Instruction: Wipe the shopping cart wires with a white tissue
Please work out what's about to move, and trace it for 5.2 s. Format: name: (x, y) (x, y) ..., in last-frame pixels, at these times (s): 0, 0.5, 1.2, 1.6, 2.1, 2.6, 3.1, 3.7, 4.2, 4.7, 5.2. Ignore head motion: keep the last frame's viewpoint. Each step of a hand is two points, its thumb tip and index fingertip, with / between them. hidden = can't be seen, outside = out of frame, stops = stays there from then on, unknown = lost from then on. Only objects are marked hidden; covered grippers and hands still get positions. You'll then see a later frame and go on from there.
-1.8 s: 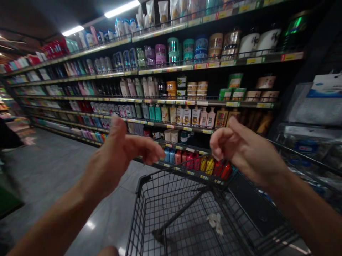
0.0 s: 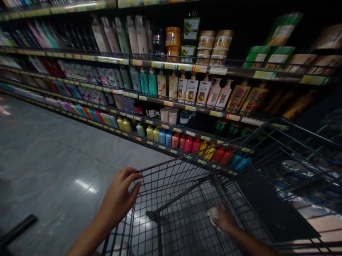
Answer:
crumpled white tissue: (213, 215) (203, 214) (152, 159) (129, 178) (122, 178) (122, 181) (120, 182) (127, 174) (116, 193) (113, 197) (111, 189)
left hand: (141, 181)/(142, 178) (135, 182)/(138, 174) (129, 185)/(129, 176) (130, 189)/(130, 178) (129, 190)/(130, 180) (129, 190)/(130, 180) (130, 190)/(129, 181) (130, 191)/(130, 179) (132, 195)/(130, 180) (129, 215)/(131, 192) (128, 219)/(129, 189)
right hand: (215, 221)/(211, 212) (205, 215)/(204, 213) (158, 164)/(156, 159) (136, 176)/(130, 173) (142, 184)/(128, 178) (144, 191)/(127, 179) (142, 188)/(125, 178) (147, 180)/(132, 170) (138, 193)/(120, 194) (130, 199)/(111, 201) (127, 191)/(110, 191)

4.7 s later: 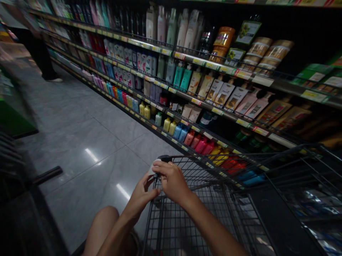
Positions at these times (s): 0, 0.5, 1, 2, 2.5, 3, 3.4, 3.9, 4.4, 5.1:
crumpled white tissue: (153, 169) (155, 161) (154, 171) (160, 177) (159, 212) (159, 190) (158, 213) (168, 182) (171, 166) (168, 187)
left hand: (161, 188)/(160, 170) (158, 191)/(156, 168) (152, 194)/(157, 171) (163, 160)/(163, 157) (164, 160)/(162, 155) (163, 160)/(162, 155) (162, 160)/(162, 155) (166, 153)/(167, 149) (172, 143)/(172, 141) (171, 154)/(167, 153)
right hand: (162, 176)/(147, 172) (161, 168)/(148, 164) (159, 182)/(143, 180) (157, 184)/(154, 174) (156, 220)/(152, 222) (154, 194)/(154, 191) (157, 221)/(156, 220) (166, 187)/(167, 183) (168, 170)/(167, 164) (169, 195)/(169, 190)

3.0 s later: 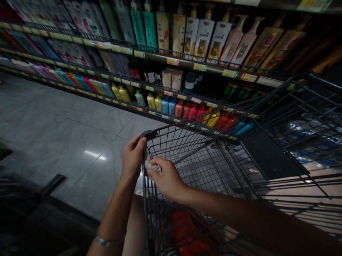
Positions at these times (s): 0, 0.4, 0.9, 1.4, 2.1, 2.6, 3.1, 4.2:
crumpled white tissue: (152, 166) (154, 185) (159, 156) (159, 141) (161, 160) (152, 167) (161, 161) (158, 149)
left hand: (146, 138)/(146, 133) (145, 138)/(145, 133) (149, 130)/(149, 125) (153, 117)/(153, 115) (152, 129)/(151, 129) (147, 158)/(145, 151) (149, 159)/(148, 158) (149, 161)/(149, 162)
right hand: (148, 171)/(146, 169) (156, 191)/(153, 192) (159, 161)/(158, 158) (157, 145)/(154, 141) (163, 166)/(161, 163) (153, 172)/(147, 174) (161, 166)/(157, 168) (158, 154)/(154, 150)

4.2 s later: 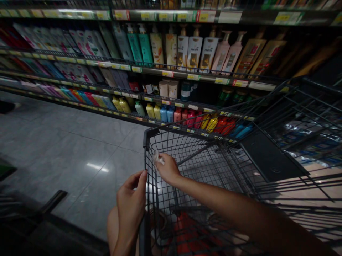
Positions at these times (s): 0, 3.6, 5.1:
right hand: (157, 164)/(153, 160) (152, 154)/(154, 154) (156, 168)/(156, 166)

